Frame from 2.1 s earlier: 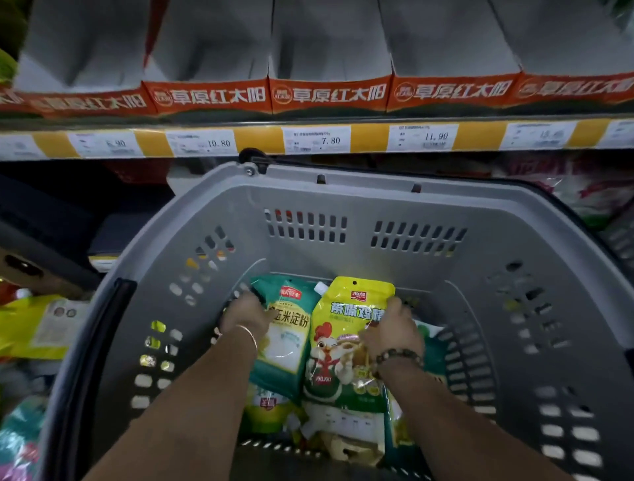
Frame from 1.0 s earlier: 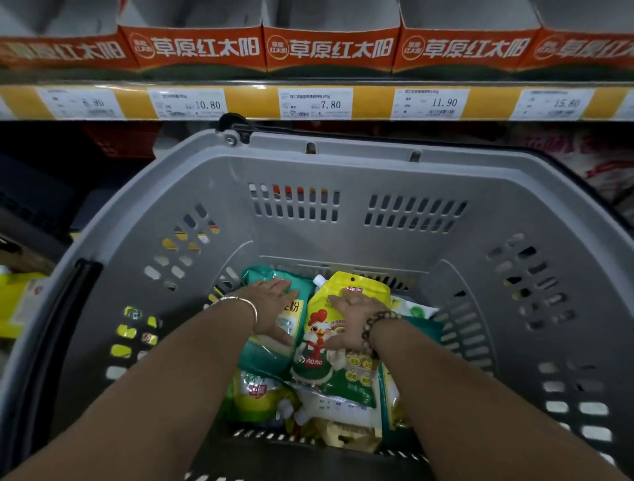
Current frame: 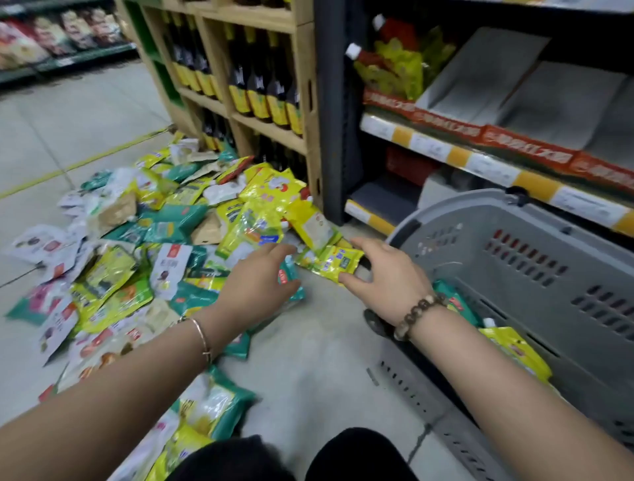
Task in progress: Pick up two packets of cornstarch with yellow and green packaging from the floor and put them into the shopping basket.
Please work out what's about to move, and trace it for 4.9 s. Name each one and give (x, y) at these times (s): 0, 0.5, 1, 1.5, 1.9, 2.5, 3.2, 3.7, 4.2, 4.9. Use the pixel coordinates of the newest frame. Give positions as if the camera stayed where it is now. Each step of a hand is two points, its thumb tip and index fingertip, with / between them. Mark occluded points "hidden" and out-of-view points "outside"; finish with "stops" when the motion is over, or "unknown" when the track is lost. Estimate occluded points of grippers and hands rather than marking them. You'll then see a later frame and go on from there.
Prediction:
yellow seasoning packet with blue lettering: (178, 451) (178, 451) (178, 451) (175, 471) (184, 471) (190, 444) (173, 349) (165, 270) (350, 220) (479, 284)
green cornstarch packet: (213, 405) (213, 405) (213, 405) (211, 414) (219, 410) (256, 383) (255, 338) (275, 261) (481, 257) outside
left hand: (299, 275)/(296, 242) (188, 374)/(180, 350) (168, 475)/(161, 455) (181, 476)/(159, 457) (192, 478)/(165, 456) (189, 447)/(180, 453) (165, 340)/(167, 343) (160, 256)/(161, 258) (336, 203)/(332, 203) (473, 266)/(457, 258)
right hand: (337, 268)/(346, 230) (228, 356)/(234, 331) (210, 404)/(232, 380) (204, 404)/(240, 382) (220, 402)/(240, 391) (259, 385)/(267, 380) (265, 314)/(272, 308) (317, 234)/(312, 233) (539, 249)/(539, 240) outside

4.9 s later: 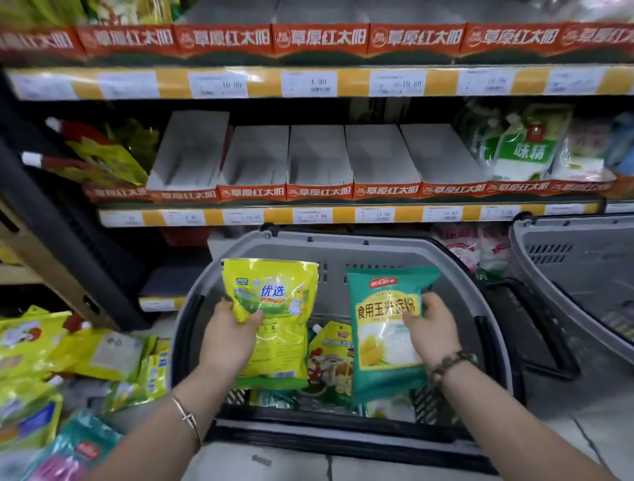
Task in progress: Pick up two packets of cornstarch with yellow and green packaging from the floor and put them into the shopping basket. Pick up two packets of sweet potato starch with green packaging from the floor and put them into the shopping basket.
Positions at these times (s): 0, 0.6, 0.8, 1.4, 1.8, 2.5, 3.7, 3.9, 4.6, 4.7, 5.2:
yellow seasoning packet with blue lettering: (269, 322) (315, 368) (319, 383) (320, 392) (321, 392) (317, 390) (307, 380) stops
green cornstarch packet: (391, 332) (385, 385) (387, 392) (384, 399) (380, 400) (379, 390) (348, 371) stops
green and pink sweet potato starch packet: (73, 473) (73, 473) (73, 473) (73, 473) (73, 473) (73, 473) (73, 473) (73, 473) (80, 477) (91, 466) outside
left hand: (259, 310)/(246, 309) (313, 358)/(306, 351) (318, 371)/(310, 366) (324, 423)/(330, 354) (333, 424)/(331, 357) (321, 408)/(328, 359) outside outside outside outside outside
right hand: (406, 313)/(405, 309) (394, 356)/(404, 356) (403, 374)/(409, 372) (394, 408)/(377, 355) (380, 408)/(377, 356) (365, 362)/(369, 351) (29, 473)/(25, 436) outside/(25, 476) (77, 470)/outside (95, 454)/(120, 451) (58, 459)/(62, 453)

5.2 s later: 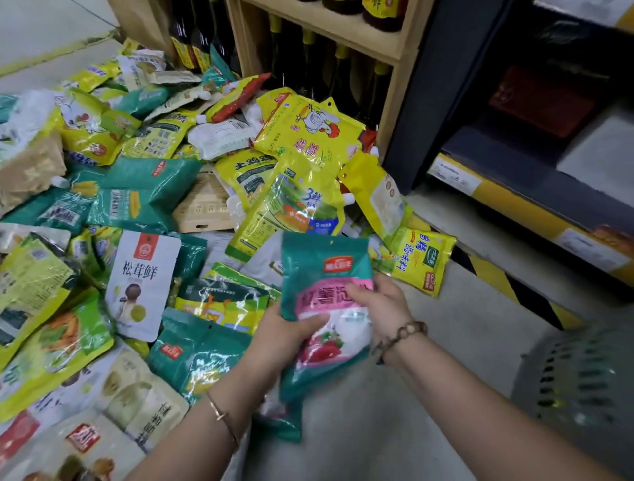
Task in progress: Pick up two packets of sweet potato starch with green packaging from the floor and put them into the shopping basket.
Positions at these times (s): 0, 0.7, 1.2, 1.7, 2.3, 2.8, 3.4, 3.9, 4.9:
green and pink sweet potato starch packet: (327, 309) (240, 317) (273, 324) (309, 223) (491, 129) hidden outside outside (625, 362)
green and pink sweet potato starch packet: (279, 412) (296, 366) (362, 337) (461, 199) hidden hidden outside outside outside
left hand: (318, 317)/(312, 303) (230, 319)/(230, 315) (250, 297)/(259, 294) (280, 196)/(282, 191) (413, 45)/(458, 35) unknown
right hand: (340, 285)/(346, 282) (283, 360)/(291, 361) (388, 302)/(381, 313) (497, 161)/(492, 173) unknown

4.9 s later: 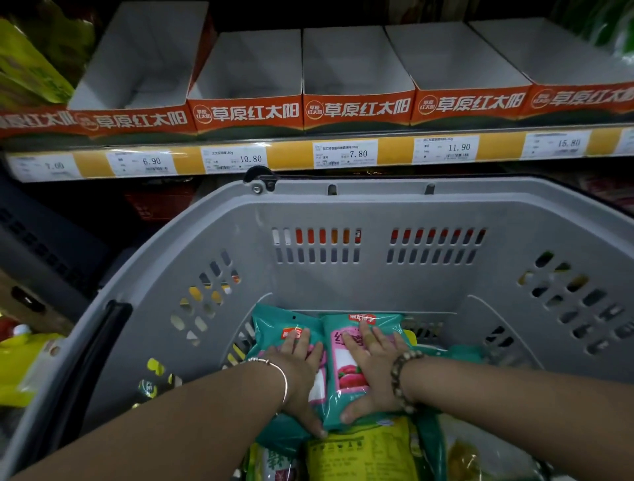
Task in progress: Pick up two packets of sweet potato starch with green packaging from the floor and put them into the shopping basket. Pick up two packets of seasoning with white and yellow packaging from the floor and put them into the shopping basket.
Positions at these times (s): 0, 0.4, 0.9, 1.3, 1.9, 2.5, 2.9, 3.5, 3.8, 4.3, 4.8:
green and pink sweet potato starch packet: (289, 372) (286, 377) (164, 478) stops
green and pink sweet potato starch packet: (369, 365) (372, 370) (353, 384) stops
yellow spouted seasoning pouch with blue and orange band: outside outside outside outside outside outside outside outside (169, 455) (178, 467) (144, 465)
left hand: (320, 430)/(322, 334) (320, 389)/(316, 347) (150, 252)/(155, 192) outside outside outside outside outside outside outside outside
right hand: (338, 418)/(339, 330) (342, 386)/(341, 322) (191, 267)/(197, 197) outside outside outside outside outside (142, 479)/(135, 422) outside/(170, 417) (120, 437)/(132, 430)

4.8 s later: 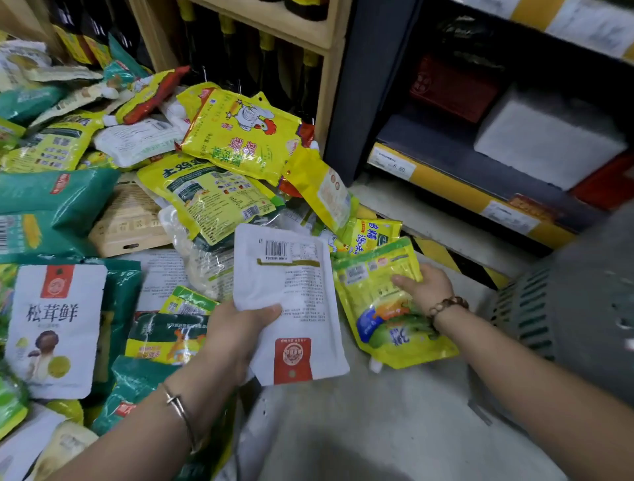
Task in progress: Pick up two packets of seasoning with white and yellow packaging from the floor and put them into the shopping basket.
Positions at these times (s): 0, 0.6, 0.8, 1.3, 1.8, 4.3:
white seasoning packet with red label: (287, 303) (245, 218) (235, 184) (365, 46) hidden outside
yellow spouted seasoning pouch with blue and orange band: (391, 305) (370, 195) (370, 151) (569, 41) outside outside
left hand: (280, 312)/(274, 298) (226, 216)/(221, 204) (220, 183)/(213, 175) (319, 41)/(318, 20) outside outside
right hand: (390, 276)/(396, 276) (384, 153)/(390, 158) (391, 89)/(399, 102) outside outside outside

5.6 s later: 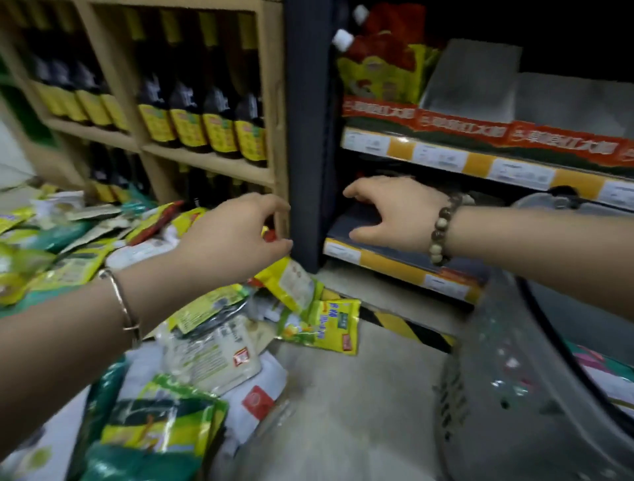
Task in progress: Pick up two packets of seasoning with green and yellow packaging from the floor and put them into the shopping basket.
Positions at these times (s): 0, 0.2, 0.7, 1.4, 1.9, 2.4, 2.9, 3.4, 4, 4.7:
green cornstarch packet: (139, 464) (139, 464) (139, 464) outside (144, 414) (53, 415) (52, 418) (132, 395) (207, 279) (597, 185)
yellow chicken bouillon pouch with dark green base: (158, 424) (158, 424) (158, 424) (158, 424) (158, 424) (158, 424) outside (270, 364) (357, 234) outside
left hand: (293, 236)/(291, 200) (225, 283)/(220, 247) (162, 403)/(163, 373) (131, 417)/(138, 402) (150, 425)/(162, 401) (73, 406)/(66, 402) (72, 408)/(64, 408) (134, 368)/(147, 376) (204, 256)/(211, 262) (567, 138)/(586, 154)
right hand: (344, 228)/(339, 186) (277, 271)/(271, 238) (205, 419)/(217, 399) (194, 431)/(201, 430) (211, 334)/(210, 340) (188, 429)/(190, 441) (163, 450)/(191, 443) (308, 338)/(308, 329) (386, 191)/(391, 184) outside

